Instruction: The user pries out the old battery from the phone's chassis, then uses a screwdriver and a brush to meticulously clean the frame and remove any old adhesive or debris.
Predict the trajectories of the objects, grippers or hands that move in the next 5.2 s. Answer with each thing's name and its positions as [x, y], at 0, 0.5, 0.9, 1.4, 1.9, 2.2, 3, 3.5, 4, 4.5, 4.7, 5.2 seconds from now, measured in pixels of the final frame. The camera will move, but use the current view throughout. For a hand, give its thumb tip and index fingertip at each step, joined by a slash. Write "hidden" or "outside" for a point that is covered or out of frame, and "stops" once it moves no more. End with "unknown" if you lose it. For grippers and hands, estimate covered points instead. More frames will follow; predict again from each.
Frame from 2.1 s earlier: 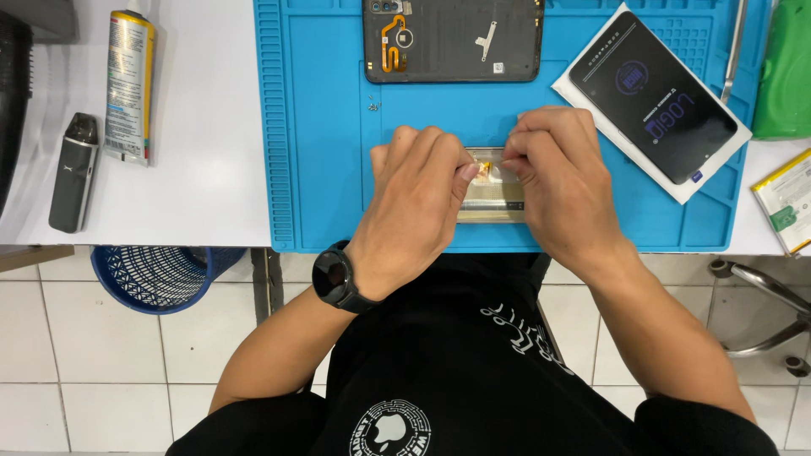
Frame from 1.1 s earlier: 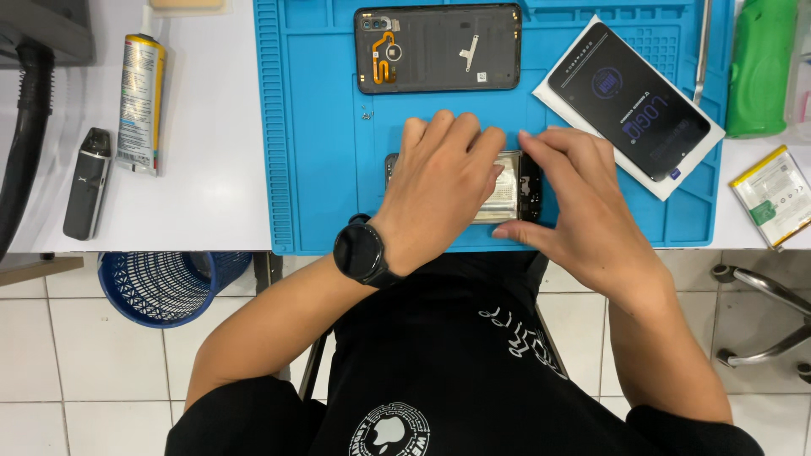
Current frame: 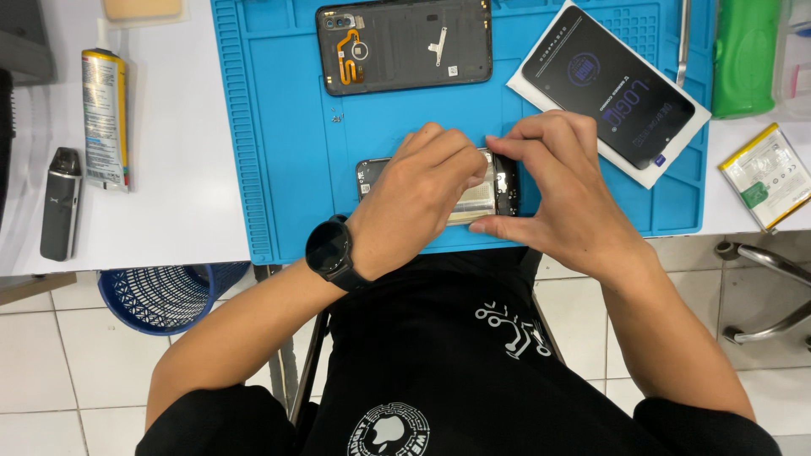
left hand: [472, 167]/[471, 184] [471, 182]/[464, 196] [416, 172]/[457, 145] [413, 191]/[418, 204] [401, 204]/[419, 204] [408, 201]/[418, 200] [415, 209]/[422, 222] [417, 211]/[422, 231] [418, 212]/[420, 234] [419, 230]/[423, 234] [415, 246]/[425, 226] [400, 233]/[381, 185]
right hand: [470, 232]/[490, 141] [468, 229]/[485, 142] [468, 176]/[479, 177] [477, 191]/[476, 190] [483, 205]/[475, 184] [475, 201]/[474, 179] [472, 193]/[466, 196] [484, 187]/[478, 202] [473, 211]/[463, 200] [473, 221]/[467, 207] [473, 241]/[468, 209] [471, 188]/[474, 192]

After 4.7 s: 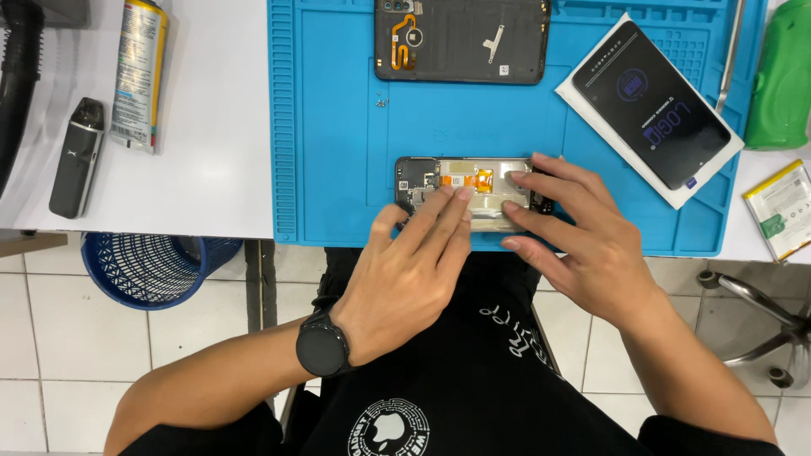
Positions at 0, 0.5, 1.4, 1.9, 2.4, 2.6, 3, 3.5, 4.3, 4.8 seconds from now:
left hand: [451, 242]/[461, 223] [436, 227]/[423, 177] [439, 229]/[416, 172] [437, 228]/[417, 172] [439, 228]/[418, 173] [437, 229]/[418, 172] [432, 215]/[428, 168] [477, 191]/[489, 190] [464, 187]/[474, 183] [454, 183]/[477, 182]
right hand: [508, 243]/[505, 211] [514, 191]/[516, 195] [471, 185]/[477, 198] [526, 180]/[517, 202] [541, 176]/[536, 200] [545, 176]/[541, 199] [543, 173]/[539, 196] [543, 163]/[543, 163] [490, 195]/[499, 196] [495, 196]/[510, 199]

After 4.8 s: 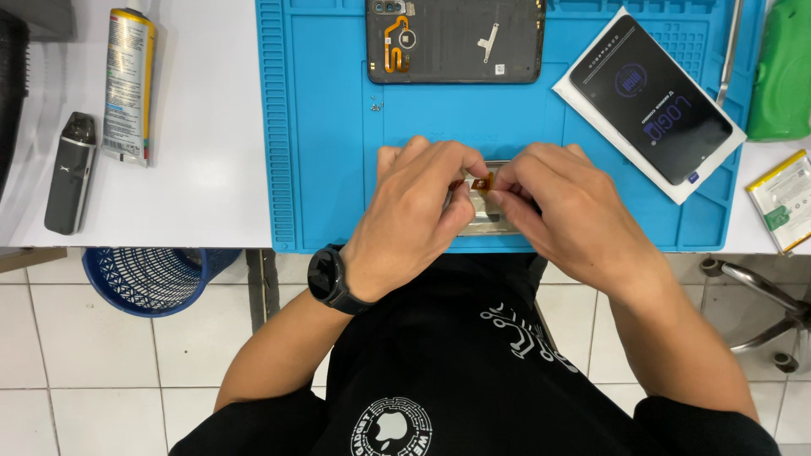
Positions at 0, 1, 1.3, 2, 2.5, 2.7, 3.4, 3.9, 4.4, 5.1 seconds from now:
small piece of amber tape: [483, 184] [482, 183] [483, 184] [496, 176] [553, 162] [561, 171] [548, 178] [550, 177] [556, 165] [764, 74]
left hand: [455, 185]/[479, 184] [452, 188]/[483, 179] [450, 188]/[483, 181] [450, 190]/[480, 181] [458, 189]/[480, 179] [458, 188]/[479, 178] [459, 187]/[481, 177] [472, 192]/[482, 179] stops
right hand: [497, 196]/[512, 200] [499, 190]/[507, 201] [497, 188]/[506, 196] [513, 178]/[514, 186] [565, 164]/[562, 166] [577, 173]/[569, 171] [552, 200]/[550, 176] [596, 178]/[588, 163] [566, 163]/[565, 166] [777, 73]/[785, 69]

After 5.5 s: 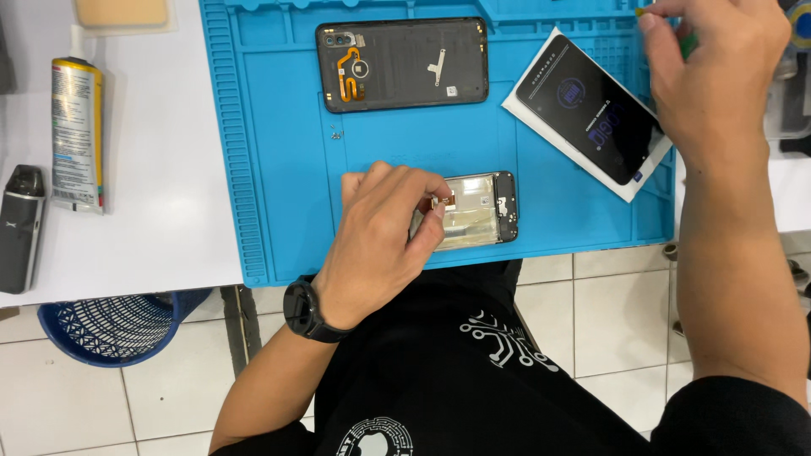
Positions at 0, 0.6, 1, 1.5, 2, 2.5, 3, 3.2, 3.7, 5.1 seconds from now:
phone chassis frame: [444, 213] [440, 213] [440, 214] [439, 216] [442, 215] [442, 206] [462, 215] [471, 212] [473, 212] [454, 179]
left hand: [437, 208]/[444, 201] [436, 206]/[444, 202] [436, 206]/[443, 204] [428, 222]/[448, 183] [456, 253]/[437, 202] [456, 248]/[422, 198] [466, 269]/[444, 209] [470, 267]/[452, 209] [458, 258]/[461, 212] [450, 229]/[446, 178]
right hand: [647, 9]/[659, 19] [648, 24]/[646, 6] [596, 116]/[592, 109] [456, 199]/[469, 199] [511, 203]/[511, 179] [516, 231]/[534, 146] [505, 264]/[513, 133] [512, 272]/[526, 126] [497, 257]/[550, 119] [448, 278]/[501, 145]

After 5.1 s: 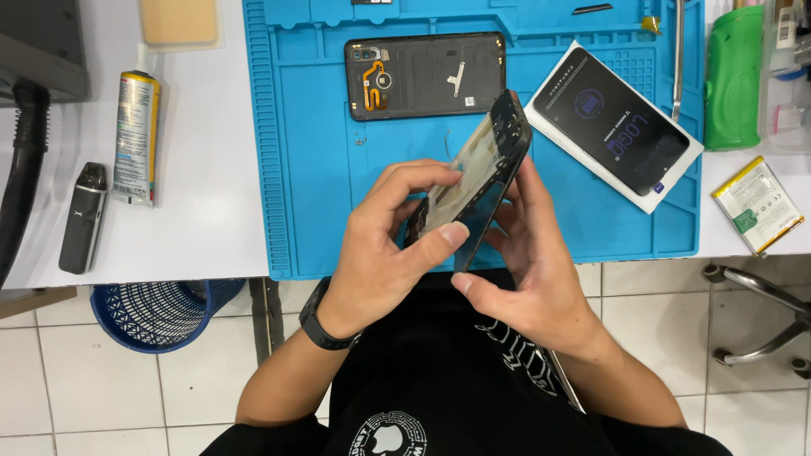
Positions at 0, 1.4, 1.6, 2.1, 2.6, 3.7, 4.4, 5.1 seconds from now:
phone chassis frame: [466, 181] [414, 183] [407, 183] [362, 186] [337, 208] [338, 256] [394, 217] [397, 194]
display panel with orange flex cable: [493, 203] [534, 185] [549, 190] [601, 133] [462, 40] [231, 141] stops
left hand: [459, 227]/[458, 179] [386, 205]/[417, 171] [364, 200]/[418, 172] [306, 202]/[390, 182] [293, 232]/[359, 182] [233, 269]/[387, 230] [326, 224]/[429, 191] [336, 205]/[428, 171]
right hand: [459, 275]/[513, 150] [588, 280]/[597, 140] [616, 274]/[594, 144] [683, 190]/[607, 126] [552, 9]/[495, 5] [438, 167]/[419, 150] [706, 62]/[766, 20] [708, 34]/outside

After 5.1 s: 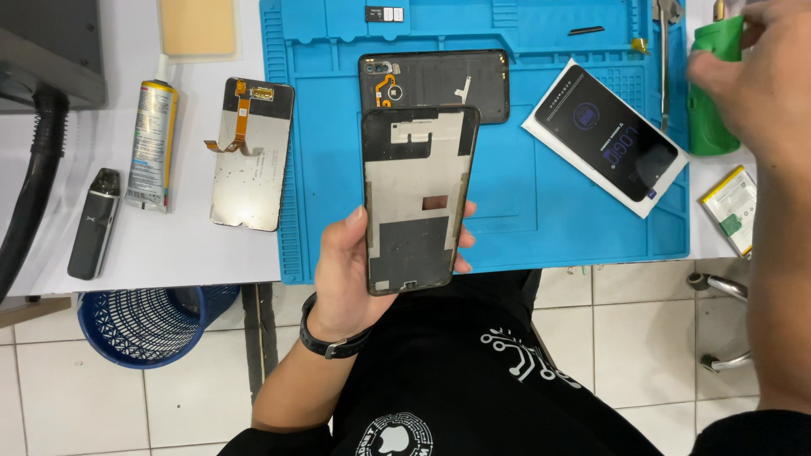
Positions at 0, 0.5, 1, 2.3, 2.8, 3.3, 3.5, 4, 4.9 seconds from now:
phone chassis frame: [417, 200] [419, 169] [378, 233] [396, 249] stops
green-handled electric screwdriver tool: [715, 86] [754, 126] [618, 256] [572, 238] [557, 251] [554, 249] stops
left hand: [361, 210]/[445, 179] [356, 176]/[454, 151] [433, 264]/[342, 163] [449, 257]/[382, 213] [454, 262]/[383, 225] [455, 262]/[382, 225] [457, 260]/[381, 224] [461, 268]/[380, 222] [460, 266]/[380, 222]
right hand: [690, 56]/[731, 21] [732, 122]/[745, 118] [590, 260]/[587, 194] [553, 259]/[518, 189] [556, 290]/[519, 209] [557, 288]/[520, 211] [549, 283]/[517, 205] stops

